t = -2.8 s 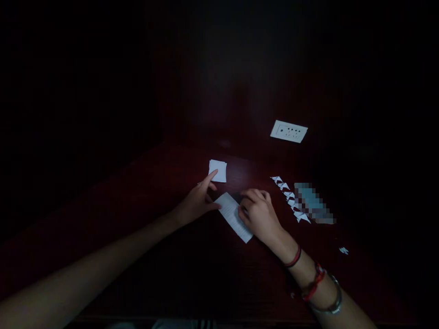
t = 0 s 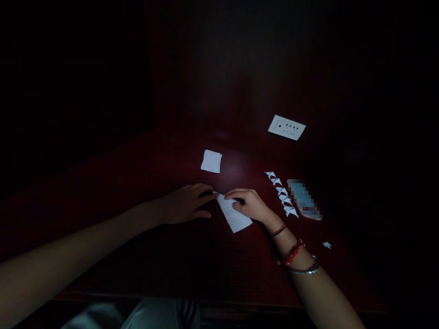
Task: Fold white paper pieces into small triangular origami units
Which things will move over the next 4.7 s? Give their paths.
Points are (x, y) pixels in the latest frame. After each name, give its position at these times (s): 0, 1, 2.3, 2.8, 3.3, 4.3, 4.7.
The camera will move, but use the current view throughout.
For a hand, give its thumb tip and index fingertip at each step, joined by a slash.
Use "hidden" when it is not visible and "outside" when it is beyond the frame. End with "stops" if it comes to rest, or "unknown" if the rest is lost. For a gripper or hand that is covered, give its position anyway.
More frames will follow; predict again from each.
left hand: (211, 215)/(219, 196) (218, 201)/(220, 193) (209, 203)/(222, 205) (208, 206)/(220, 207) (201, 208)/(218, 206) (197, 207)/(213, 204) (207, 209)/(217, 210)
right hand: (236, 203)/(224, 201) (236, 202)/(225, 202) (238, 210)/(226, 212) stops

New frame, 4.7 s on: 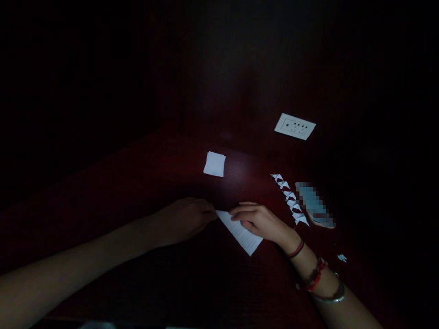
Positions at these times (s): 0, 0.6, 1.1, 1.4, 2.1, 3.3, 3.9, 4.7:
left hand: (209, 221)/(220, 221) (204, 221)/(219, 219) (205, 222)/(219, 219) (206, 220)/(221, 218) (205, 223)/(223, 220) (207, 222)/(222, 220) (205, 221)/(222, 219) (218, 220)/(219, 214)
right hand: (243, 221)/(231, 224) (235, 226)/(232, 226) (235, 226)/(226, 221) (235, 227)/(226, 222) (234, 225)/(225, 223) (236, 222)/(231, 221) (251, 217)/(250, 221) (234, 222)/(231, 219)

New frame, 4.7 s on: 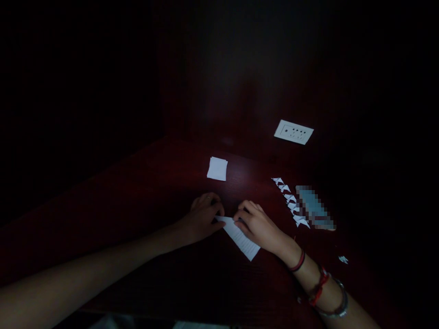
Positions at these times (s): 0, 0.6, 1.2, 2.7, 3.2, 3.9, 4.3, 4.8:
white lined paper sheet: (243, 238) (240, 244) (241, 237) (240, 230) (236, 210) (236, 218) (233, 222) (230, 221)
left hand: (222, 222)/(223, 216) (222, 218)/(224, 217) (223, 210)/(228, 213) (230, 224)/(239, 218) (226, 234)/(229, 217) (222, 239)/(233, 229) (222, 238)/(232, 223) (219, 235)/(229, 220)
right hand: (238, 223)/(234, 221) (239, 222)/(236, 221) (245, 218)/(242, 220) (245, 213)/(248, 216) (243, 213)/(245, 203) (248, 212)/(246, 197) (249, 215)/(240, 215) (245, 224)/(235, 221)

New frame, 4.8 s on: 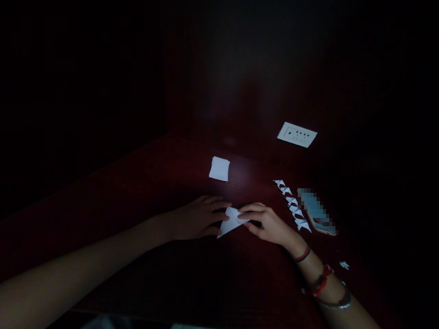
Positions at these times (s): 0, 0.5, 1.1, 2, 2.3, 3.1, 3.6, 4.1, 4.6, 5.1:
white lined paper sheet: (232, 220) (231, 220) (232, 220) (232, 221) (234, 220) (235, 224) (240, 209) (235, 222) stops
left hand: (221, 234)/(231, 220) (221, 233)/(231, 218) (221, 233)/(231, 219) (220, 232)/(233, 220) (221, 233)/(232, 220) (228, 227)/(231, 224) (228, 215)/(234, 218) (223, 235)/(233, 233) (235, 230)/(237, 232) (232, 221)/(238, 217)
right hand: (247, 224)/(237, 221) (247, 228)/(237, 222) (247, 226)/(236, 220) (246, 226)/(235, 215) (259, 225)/(242, 217) (246, 219)/(243, 213) (255, 210)/(249, 212) (247, 218)/(242, 208) (247, 220)/(243, 216) (246, 218)/(239, 215)

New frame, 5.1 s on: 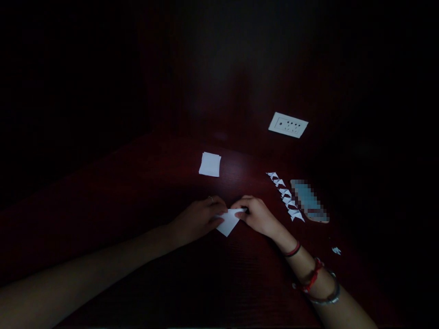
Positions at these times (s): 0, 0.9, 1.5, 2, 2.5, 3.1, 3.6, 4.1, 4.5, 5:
right hand: (238, 214)/(230, 212) (238, 211)/(236, 212) (239, 211)/(232, 211) (243, 212)/(235, 214) (241, 215)/(238, 217) (248, 216)/(239, 216) (248, 216)/(235, 213) (249, 218)/(237, 217) (253, 218)/(243, 219) (248, 217)/(234, 216)

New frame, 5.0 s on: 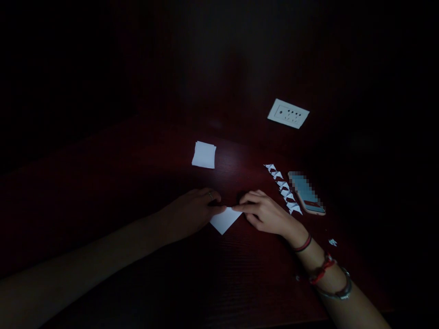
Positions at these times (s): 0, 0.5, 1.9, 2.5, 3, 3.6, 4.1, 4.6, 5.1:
white lined paper sheet: (224, 218) (223, 220) (222, 230) (225, 215) (230, 212) (229, 209) (231, 215) (221, 207) (230, 207)
left hand: (214, 213)/(228, 210) (213, 212)/(223, 210) (220, 215)/(220, 217) (225, 207)/(227, 209) (224, 210)/(230, 211) (220, 207)/(227, 210) (224, 212)/(231, 213) (217, 202)/(219, 208) (222, 206)/(227, 209)
right hand: (247, 213)/(232, 212) (247, 214)/(233, 215) (234, 218)/(235, 219) (240, 209)/(235, 210) (242, 213)/(237, 214) (247, 212)/(246, 215) (241, 217)/(237, 218) (264, 205)/(259, 206) (252, 208)/(247, 208)

